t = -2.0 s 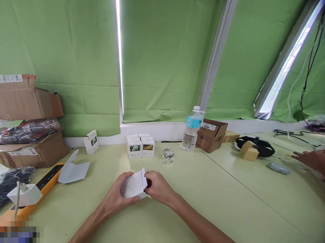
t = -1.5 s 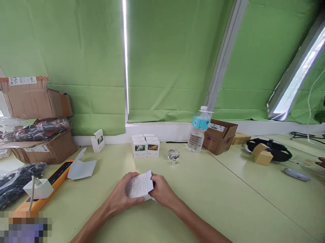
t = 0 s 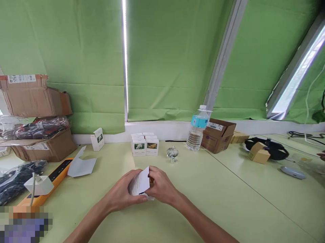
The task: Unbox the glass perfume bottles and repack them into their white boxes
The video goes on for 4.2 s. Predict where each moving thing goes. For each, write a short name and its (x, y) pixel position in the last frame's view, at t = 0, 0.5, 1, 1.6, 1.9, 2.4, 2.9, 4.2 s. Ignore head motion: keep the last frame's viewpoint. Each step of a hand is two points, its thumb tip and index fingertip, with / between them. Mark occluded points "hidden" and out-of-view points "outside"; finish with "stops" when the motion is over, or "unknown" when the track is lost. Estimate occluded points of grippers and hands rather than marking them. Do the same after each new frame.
white perfume box: (136, 186) (126, 185) (125, 184) (102, 179) stops
white folded cardboard insert: (145, 180) (145, 177) (142, 178) (134, 167) stops
pinkish glass perfume bottle with gold neck: hidden hidden (151, 175) (156, 175) (148, 187) (143, 186) (145, 182) (143, 183)
gold perfume cap: (151, 180) (161, 171) (160, 167) (164, 165) (156, 174) (154, 173) (157, 179) hidden
left hand: (145, 200)/(144, 172) (137, 196)/(137, 173) (132, 194)/(132, 174) (130, 177)/(125, 162) (150, 195)/(148, 180) (144, 191)/(148, 183) (143, 187)/(146, 177) (145, 186)/(146, 180)
right hand: (146, 188)/(147, 185) (154, 178)/(154, 176) (157, 170)/(158, 171) (162, 170)/(165, 171) (156, 178)/(160, 179) (150, 177)/(149, 171) (161, 182)/(155, 181) (146, 172)/(144, 177)

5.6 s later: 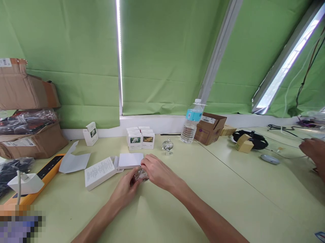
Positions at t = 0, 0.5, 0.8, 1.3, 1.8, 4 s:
pinkish glass perfume bottle with gold neck: (142, 175) (141, 175) (140, 175) (144, 175) (142, 173) (173, 153)
small gold spray nozzle: hidden hidden hidden (145, 154) (150, 184) (147, 185)
left hand: (143, 178)/(143, 173) (143, 179)/(143, 172) (143, 179)/(143, 171) (143, 179)/(143, 172) (141, 177)/(141, 170) (138, 175)/(136, 173)
right hand: (144, 166)/(143, 171) (144, 167)/(142, 171) (144, 165)/(142, 168) (148, 153)/(145, 158) (155, 186)/(156, 193) (176, 153)/(174, 146)

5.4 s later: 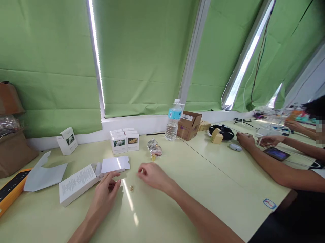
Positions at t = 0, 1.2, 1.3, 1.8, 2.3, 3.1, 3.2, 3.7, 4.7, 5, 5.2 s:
white folded cardboard insert: (115, 165) (115, 165) (115, 165) (113, 166) (130, 169) (62, 153) (52, 161) (49, 163) (43, 168) (48, 168) (43, 172)
small gold spray nozzle: (132, 188) (155, 158) (158, 159) stops
left hand: (121, 180)/(120, 177) (119, 180)/(121, 178) (116, 180)/(119, 175) (104, 178)/(110, 177) (118, 180)/(122, 173) (68, 164)/(59, 159) (58, 169)/(49, 165) unknown
right hand: (140, 174)/(142, 174) (153, 157)/(150, 158) (141, 166)/(140, 163) (124, 165)/(122, 165) (138, 153)/(137, 150) (138, 153)/(137, 150) (138, 154)/(136, 151) (132, 160)/(131, 159) (128, 168)/(126, 170) (128, 169)/(125, 172) (127, 171)/(125, 173)

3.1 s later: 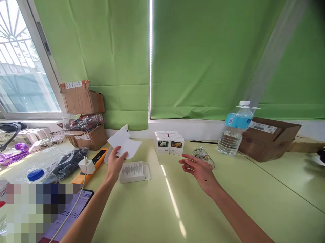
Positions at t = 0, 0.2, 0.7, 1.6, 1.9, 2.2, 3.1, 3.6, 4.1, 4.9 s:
white perfume box: (133, 171) (133, 171) (133, 171) (133, 171) (133, 171) (133, 171) (141, 157) (137, 145) (133, 141) (127, 137)
white folded cardboard insert: (123, 143) (117, 147) (115, 148) (112, 150) (114, 152) (112, 153) stops
left hand: (128, 152)/(122, 147) (122, 154)/(116, 150) unknown
right hand: (186, 159)/(183, 155) (185, 160)/(182, 157) (179, 165)/(176, 163) (173, 171)/(170, 173) (173, 173)/(170, 174) (173, 174)/(169, 175) (173, 178)/(169, 179) (173, 180)/(169, 182) stops

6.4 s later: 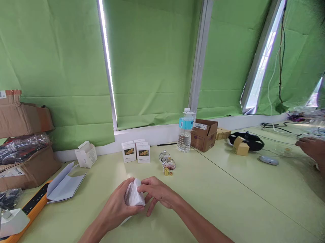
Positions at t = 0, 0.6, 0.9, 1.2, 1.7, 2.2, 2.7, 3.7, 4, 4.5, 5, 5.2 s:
white perfume box: (135, 194) (135, 194) (131, 191) (129, 192) (128, 192) (129, 194) (131, 199) (125, 196) (123, 195) (93, 202) stops
silver perfume cap: hidden hidden hidden hidden hidden hidden hidden (142, 188) (145, 183) (147, 182) (139, 186) (144, 180)
left hand: (140, 207)/(135, 181) (139, 206)/(133, 182) (137, 202)/(132, 181) (137, 203)/(134, 183) (136, 203)/(132, 182) (136, 208)/(135, 185) (136, 217)/(136, 188) (132, 209)/(133, 184) (131, 210)/(130, 183) (132, 205)/(126, 174) (134, 200)/(138, 189) (134, 197)/(137, 190)
right hand: (139, 190)/(139, 195) (144, 192)/(140, 192) (141, 186)/(138, 184) (139, 190)/(135, 193) (139, 192)/(139, 195) (140, 200)/(138, 201) (137, 205)/(137, 207) (140, 195)/(139, 194) (142, 189)/(142, 189) (147, 185)/(149, 186) (139, 190)/(137, 185) (141, 182)/(142, 178)

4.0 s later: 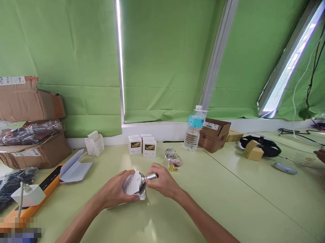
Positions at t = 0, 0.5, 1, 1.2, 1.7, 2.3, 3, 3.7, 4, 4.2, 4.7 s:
white perfume box: (132, 184) (104, 186) stops
clear glass perfume bottle with silver neck: (142, 185) (144, 183) (138, 188) (138, 184) (137, 185) (136, 185) (136, 185) (139, 184) (139, 184) (139, 184) (135, 181)
silver perfume cap: (152, 176) (154, 175) (147, 178) (151, 172) (152, 184) hidden hidden (152, 184) (152, 184) (152, 184) (144, 192)
small silver spray nozzle: hidden hidden hidden (141, 176) (138, 178) hidden hidden (139, 154) (151, 162) (157, 181) hidden
left hand: (137, 199)/(137, 175) (137, 195)/(133, 166) (140, 191)/(144, 181) (140, 188)/(143, 182) (140, 187)/(141, 182) (140, 188)/(142, 183) (141, 187)/(142, 183) (142, 187)/(142, 183) (141, 188)/(142, 183) (141, 187)/(142, 182) (139, 184)/(139, 177)
right hand: (148, 181)/(148, 181) (153, 178)/(155, 179) (146, 181)/(143, 176) (148, 175)/(149, 171) (153, 193)/(151, 181) (137, 175)/(138, 179) (139, 176)/(138, 180) (142, 158)/(139, 162) (153, 162)/(152, 166) (160, 181)/(158, 184) (152, 191)/(149, 195)

